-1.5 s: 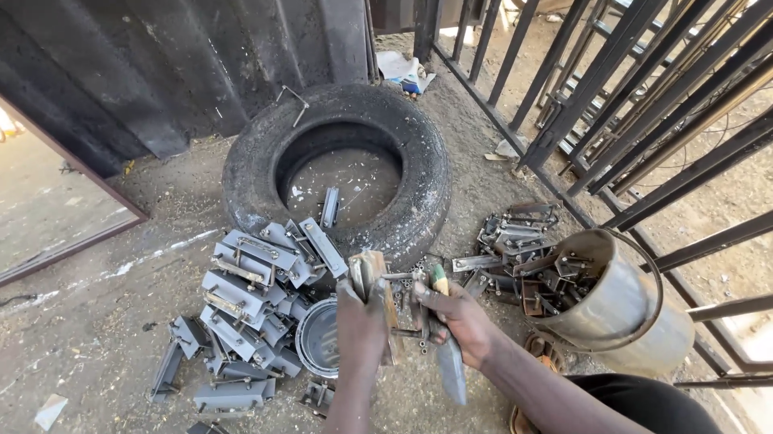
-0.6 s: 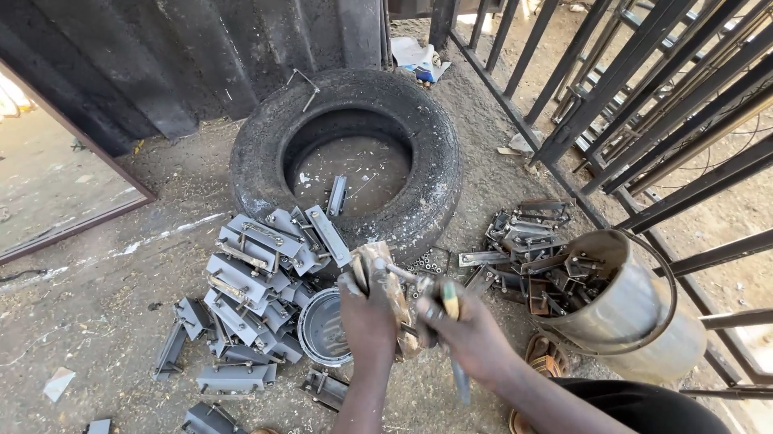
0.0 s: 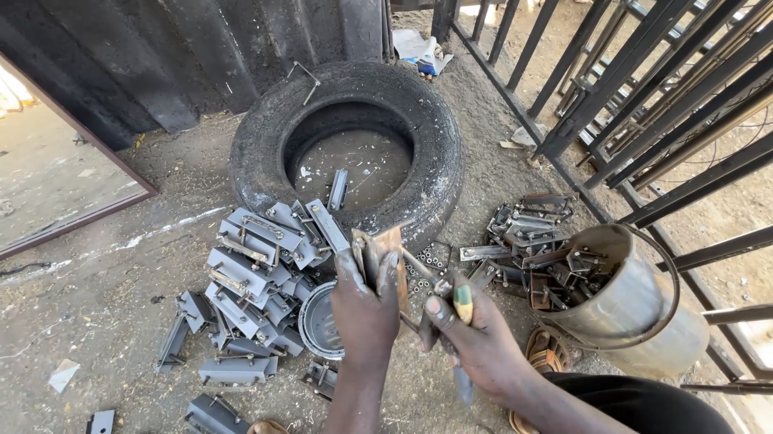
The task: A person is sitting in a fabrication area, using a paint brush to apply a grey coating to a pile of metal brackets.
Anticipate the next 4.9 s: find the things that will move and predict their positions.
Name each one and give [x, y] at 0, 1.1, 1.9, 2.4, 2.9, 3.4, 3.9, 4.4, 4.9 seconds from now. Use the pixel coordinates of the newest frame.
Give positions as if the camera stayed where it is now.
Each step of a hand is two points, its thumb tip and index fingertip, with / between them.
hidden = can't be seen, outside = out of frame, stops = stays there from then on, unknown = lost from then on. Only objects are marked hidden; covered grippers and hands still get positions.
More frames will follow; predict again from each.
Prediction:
paint brush with green-tipped handle: [463, 341] [442, 325] [457, 298] [470, 282] [492, 316] [479, 325] [485, 308] [456, 295] [420, 342]
metal angle bracket with bolts and strap: [389, 277] [384, 309] [393, 289] [387, 276] [382, 284] [382, 297] [355, 280] [333, 259] [250, 298]
left hand: [388, 274]/[366, 263] [353, 260]/[398, 260] [381, 266]/[363, 261] [368, 265]/[370, 259] [347, 273]/[367, 250] [355, 266]/[368, 247] [329, 274]/[332, 276] [315, 264]/[309, 259] [218, 288]/[225, 296]
right hand: [429, 302]/[430, 312] [412, 356]/[405, 330] [429, 308]/[435, 312] [435, 285]/[436, 277] [448, 274]/[435, 289] [461, 273]/[446, 276] [466, 296]/[472, 283] [446, 280]/[454, 299] [407, 316]/[403, 318]

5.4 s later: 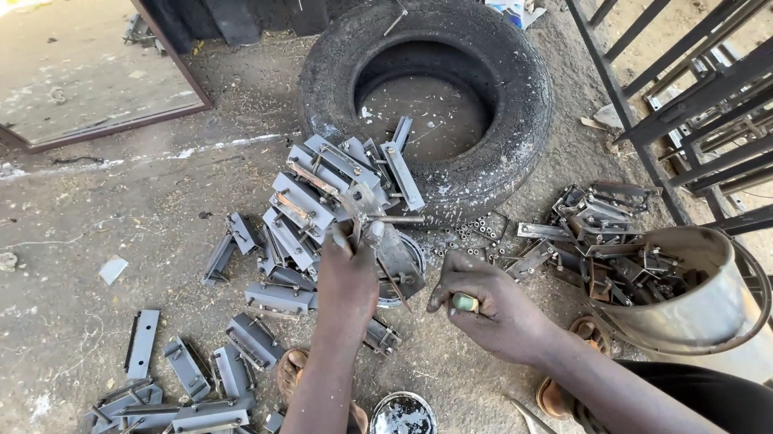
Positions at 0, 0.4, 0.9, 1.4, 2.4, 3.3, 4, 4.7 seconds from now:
paint brush with green-tipped handle: [465, 304] [480, 292] [501, 278] [509, 301] [463, 292] [488, 307] [492, 313] [480, 280]
metal angle bracket with bolts and strap: [384, 247] [413, 231] [426, 228] [433, 228] [353, 264] [455, 284] [462, 286] [387, 247]
left hand: [369, 250]/[345, 227] [396, 241]/[368, 217] [401, 228]/[378, 213] [403, 219]/[398, 228] [319, 244]/[307, 231] [390, 217]/[410, 209] [441, 253]/[439, 262] [367, 222]/[366, 230]
right hand: [454, 309]/[426, 309] [491, 295]/[451, 261] [498, 286]/[472, 249] [479, 257]/[468, 265] [466, 266]/[464, 274] [466, 254]/[464, 263] [470, 251]/[471, 255] [478, 228]/[456, 235]

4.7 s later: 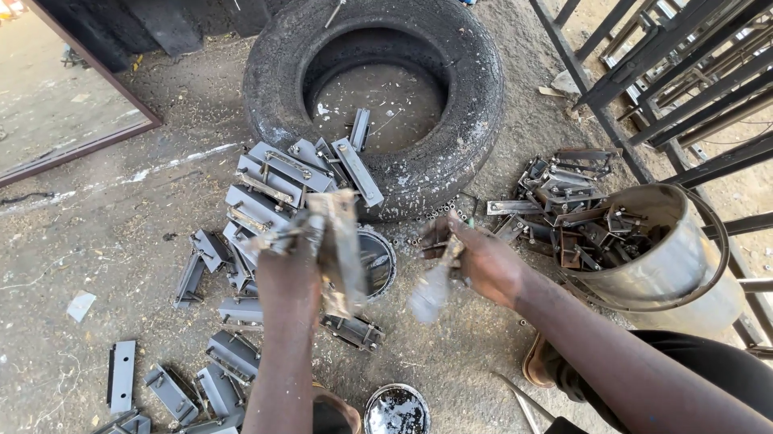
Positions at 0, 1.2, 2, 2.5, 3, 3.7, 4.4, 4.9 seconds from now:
paint brush with green-tipped handle: [441, 270] [351, 256] [380, 252] [457, 212] [479, 209] [486, 200] [518, 179] [506, 175]
metal angle bracket with bolts and strap: [341, 251] [207, 253] [274, 257] [356, 248] [416, 260] [414, 265] stops
left hand: [315, 228]/[318, 236] [166, 231]/[151, 227] [222, 243]/[220, 236] [318, 225]/[322, 228] [391, 225]/[387, 237] [395, 224]/[398, 229] [394, 235]/[389, 253] [396, 222]/[398, 229]
right hand: [431, 220]/[414, 227] [343, 262]/[356, 254] [383, 262]/[390, 260] [466, 202]/[457, 202] [486, 217]/[478, 204] [484, 220]/[472, 207] [506, 202]/[500, 169] [508, 182]/[492, 171]

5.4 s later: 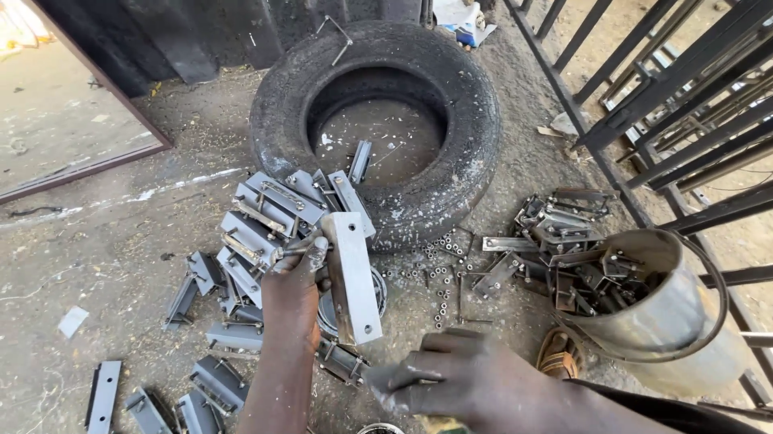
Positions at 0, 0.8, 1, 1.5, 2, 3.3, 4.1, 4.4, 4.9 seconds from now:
paint brush with green-tipped handle: [423, 410] [488, 234] [496, 227] [475, 246] [438, 223] [443, 214] [461, 218] [440, 213] [424, 225]
metal angle bracket with bolts and strap: [351, 277] [379, 292] [371, 282] [306, 244] [322, 235] [357, 232] [346, 234] [372, 237] [363, 234]
left hand: [319, 248]/[320, 241] [375, 261]/[374, 263] [356, 256]/[358, 260] [270, 233]/[274, 245] [287, 232]/[294, 241] [317, 238]/[318, 237] [303, 219]/[318, 230] [338, 224]/[312, 227] [331, 229]/[322, 235]
right hand: [406, 432]/[384, 393] [476, 236]/[477, 228] [484, 231]/[486, 221] [460, 248]/[459, 235] [427, 233]/[430, 213] [446, 235]/[434, 224] [461, 239]/[449, 226] [442, 226]/[435, 215] [421, 236]/[415, 224]

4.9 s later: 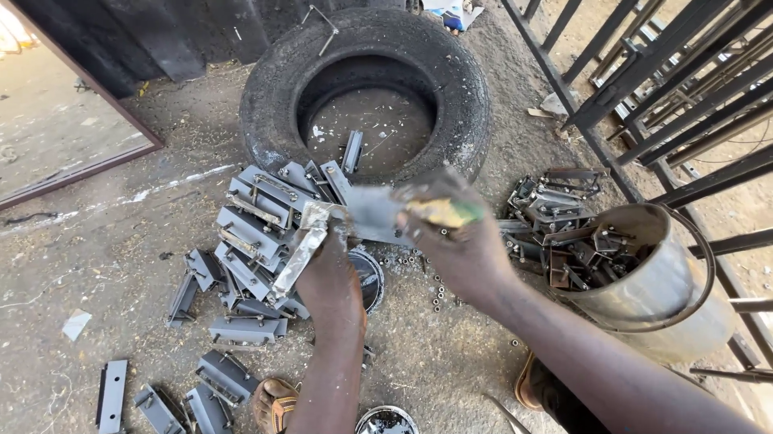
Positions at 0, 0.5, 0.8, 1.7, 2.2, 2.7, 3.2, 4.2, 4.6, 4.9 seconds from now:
paint brush with green-tipped handle: [413, 211] [434, 215] [402, 245] [471, 194] [459, 218] [470, 243] [490, 232] [477, 238] [471, 196] [451, 209]
metal angle bracket with bolts and strap: [356, 224] [334, 225] [336, 228] [349, 263] [393, 279] [395, 284] [410, 261] [403, 266] [393, 266] [386, 267]
left hand: [324, 220]/[316, 227] [292, 223]/[286, 213] [290, 217]/[291, 222] [336, 220]/[339, 234] [390, 273]/[386, 267] [392, 287]/[385, 267] [375, 275]/[369, 266] [391, 266]/[377, 291] [382, 271]/[368, 286] [387, 268]/[374, 280]
right hand: [410, 222]/[404, 210] [443, 228]/[432, 207] [403, 250]/[394, 235] [464, 199]/[460, 190] [440, 229]/[444, 230] [436, 248]/[434, 251] [446, 232]/[453, 233] [439, 236]/[439, 243] [463, 166]/[460, 187] [451, 202]/[451, 199]

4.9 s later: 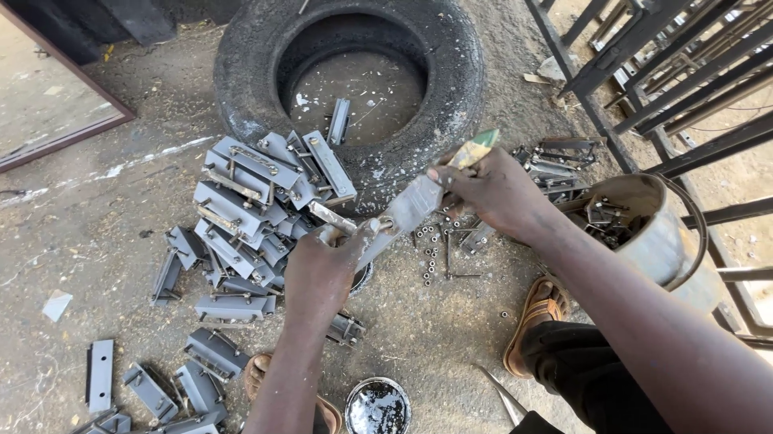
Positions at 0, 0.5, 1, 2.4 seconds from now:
paint brush with green-tipped handle: [441, 178] [442, 169] [418, 195] [443, 157]
metal angle bracket with bolts and strap: [373, 241] [370, 228] [360, 234] [397, 220]
left hand: [374, 243]/[361, 255] [354, 240]/[348, 245] [353, 225]/[339, 229] [401, 246]/[349, 202]
right hand: [441, 171]/[441, 168] [424, 182]/[428, 173] [414, 199]/[417, 193] [451, 167]/[448, 151]

